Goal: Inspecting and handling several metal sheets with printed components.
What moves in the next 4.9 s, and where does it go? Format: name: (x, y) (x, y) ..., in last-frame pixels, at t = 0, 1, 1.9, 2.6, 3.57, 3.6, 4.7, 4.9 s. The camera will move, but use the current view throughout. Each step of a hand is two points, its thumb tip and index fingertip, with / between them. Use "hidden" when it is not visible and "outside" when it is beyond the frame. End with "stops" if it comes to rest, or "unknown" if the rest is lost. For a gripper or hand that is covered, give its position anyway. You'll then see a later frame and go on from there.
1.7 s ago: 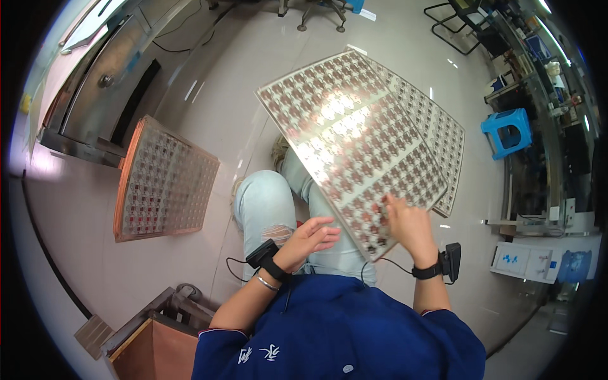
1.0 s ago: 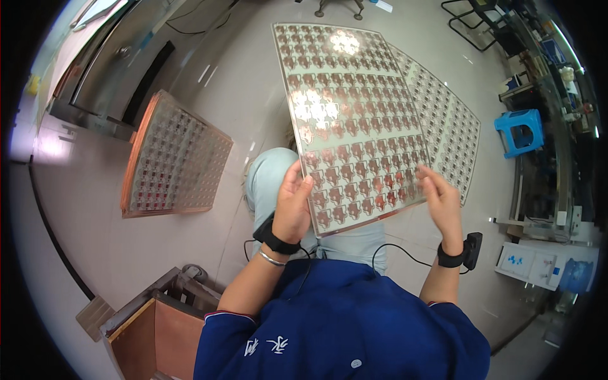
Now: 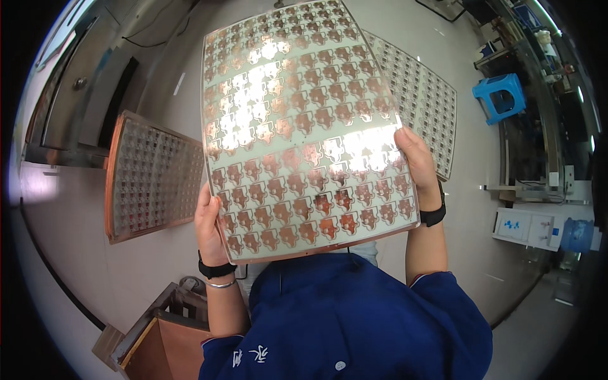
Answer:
copper-patterned panel sheet: (302, 123) (278, 124) (304, 195) (306, 154) (299, 167) (294, 167) (161, 175) (156, 176)
copper-patterned panel sheet: (416, 100) (416, 100) (416, 100) (416, 100) (416, 100) (416, 100) (416, 100) (377, 85)
left hand: (213, 197)/(218, 175) (178, 216)/(179, 197) (149, 228)/(149, 217) (172, 210)/(177, 189) (165, 215)/(177, 194) (161, 216)/(174, 193) (168, 229)/(171, 218) (176, 211)/(176, 199)
right hand: (400, 129)/(378, 120) (461, 129)/(446, 113) (469, 130)/(462, 113) (446, 111)/(418, 94) (421, 125)/(403, 120) (420, 126)/(401, 120) (395, 127)/(391, 110) (444, 127)/(449, 116)

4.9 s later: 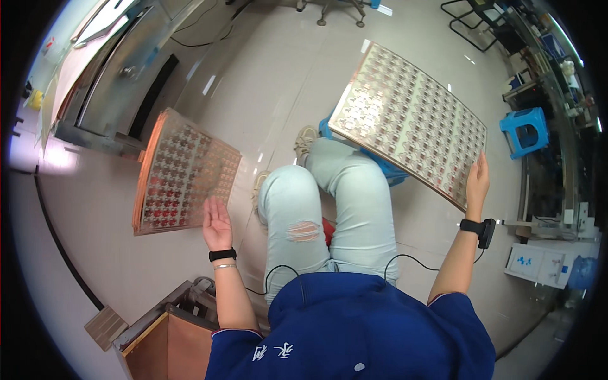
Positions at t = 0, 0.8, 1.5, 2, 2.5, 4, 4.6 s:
copper-patterned panel sheet: (416, 119) (403, 141) (396, 133) (364, 130) (353, 149) (354, 180) (339, 174)
left hand: (205, 212)/(207, 200) (354, 220)/(357, 205) (285, 225)/(296, 200) (312, 218)/(307, 183) (244, 210)/(246, 193) (213, 206)/(210, 184) (218, 212)/(214, 195)
right hand: (472, 162)/(477, 152) (431, 200)/(425, 188) (456, 179)/(443, 166) (448, 173)/(437, 155) (486, 177)/(480, 160) (480, 149)/(459, 131) unknown

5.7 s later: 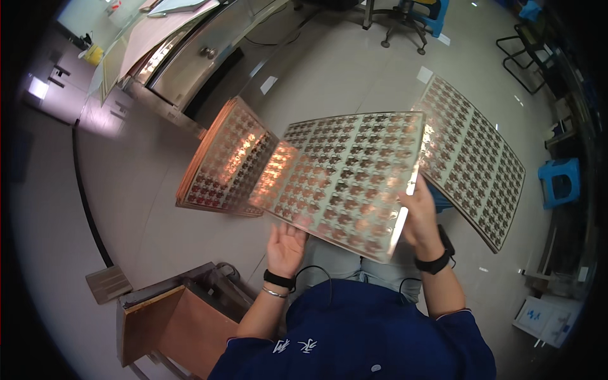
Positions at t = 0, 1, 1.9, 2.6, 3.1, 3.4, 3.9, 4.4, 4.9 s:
copper-patterned panel sheet: (342, 179) (243, 160) stops
copper-patterned panel sheet: (469, 157) (462, 152) (437, 166) (417, 163) (386, 163) (377, 160) (381, 165) (396, 171) (404, 232)
left hand: (272, 224)/(286, 214) (251, 206)/(258, 196) (384, 236)/(391, 227) (330, 216)/(336, 204) (349, 235)/(347, 211) (318, 235)/(320, 209) (268, 210)/(268, 194) (250, 205)/(255, 194) (255, 207)/(248, 195)
right hand: (399, 193)/(403, 164) (505, 203)/(512, 191) (415, 252)/(416, 234) (464, 228)/(460, 227) (407, 237)/(396, 229) (458, 205)/(447, 196) (503, 207)/(496, 190) (496, 212)/(484, 200) (520, 204)/(517, 187)

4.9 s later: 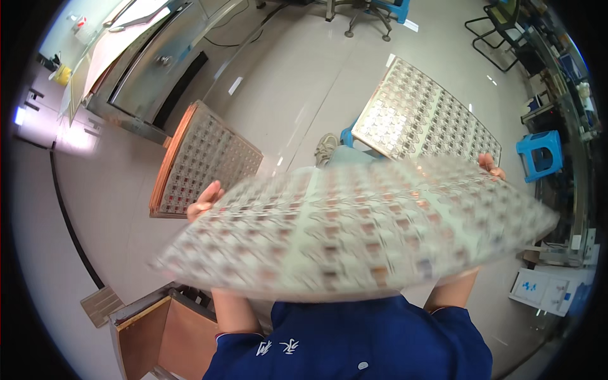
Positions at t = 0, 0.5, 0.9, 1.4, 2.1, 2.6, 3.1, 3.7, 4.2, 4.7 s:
copper-patterned panel sheet: (356, 226) (368, 185) (371, 187) (375, 188) (393, 233) (393, 192) (389, 189) (321, 190) (286, 191) (231, 169)
copper-patterned panel sheet: (429, 122) (429, 122) (429, 122) (429, 122) (429, 122) (429, 122) (429, 122) (429, 122) (429, 122) (446, 140)
left hand: (216, 212)/(208, 201) (232, 209)/(234, 193) (241, 208)/(242, 192) (237, 209)/(237, 194) (249, 214)/(246, 211) (248, 209)/(250, 195) (249, 217)/(248, 211) (260, 228)/(267, 218) (261, 228)/(265, 222) (253, 204)/(254, 195)
right hand: (496, 182)/(491, 164) (495, 169)/(469, 148) (483, 174)/(473, 156) (477, 172)/(464, 156) (495, 183)/(484, 176) (500, 178)/(478, 160) (497, 185)/(488, 166) (384, 180)/(378, 163) (372, 196)/(365, 174) (491, 184)/(495, 172)

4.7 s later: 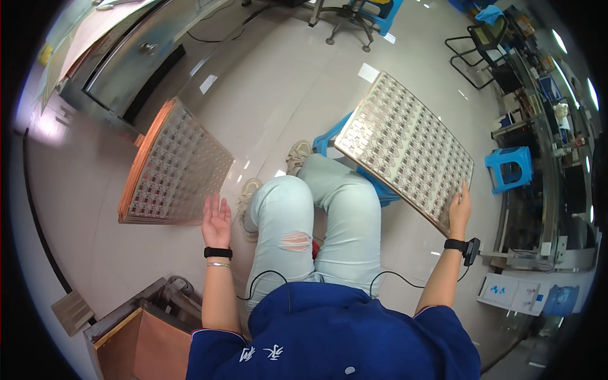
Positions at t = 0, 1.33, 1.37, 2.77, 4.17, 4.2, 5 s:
copper-patterned panel sheet: (410, 147) (389, 172) (386, 171) (418, 175) (381, 191) (381, 190) (375, 215)
left hand: (205, 208)/(207, 198) (345, 238)/(348, 227) (336, 237)/(341, 227) (214, 208)/(240, 190) (191, 214)/(193, 201) (190, 214)/(193, 201) (214, 214)/(211, 190)
right hand: (456, 193)/(461, 180) (422, 230)/(423, 218) (425, 228)/(426, 216) (438, 204)/(431, 187) (445, 208)/(436, 198) (445, 208)/(436, 198) (459, 194)/(447, 178)

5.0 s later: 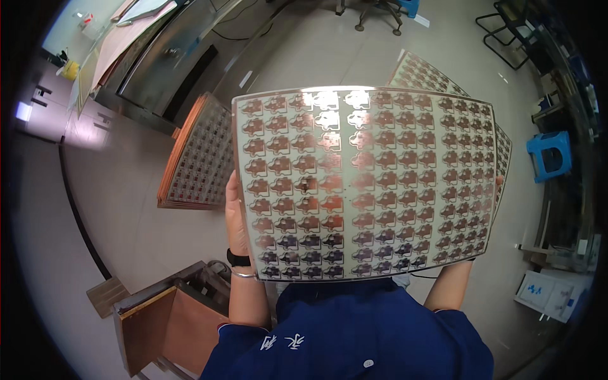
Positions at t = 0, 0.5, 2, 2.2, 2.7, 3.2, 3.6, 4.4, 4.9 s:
copper-patterned panel sheet: (375, 182) (379, 183) (390, 179) (389, 181) (393, 229) (392, 190) (393, 179) (352, 191) (293, 189)
left hand: (241, 192)/(240, 172) (248, 196)/(251, 175) (245, 196)/(241, 183) (239, 196)/(238, 184) (230, 203)/(229, 194) (237, 198)/(240, 180) (244, 204)/(244, 183) (261, 233)/(271, 219) (269, 229)/(274, 222)
right hand: (492, 176)/(479, 158) (493, 179)/(478, 161) (492, 175)/(477, 163) (490, 176)/(477, 164) (514, 188)/(510, 170) (505, 183)/(486, 161) (496, 179)/(482, 163) (446, 183)/(437, 161) (348, 214)/(342, 186)

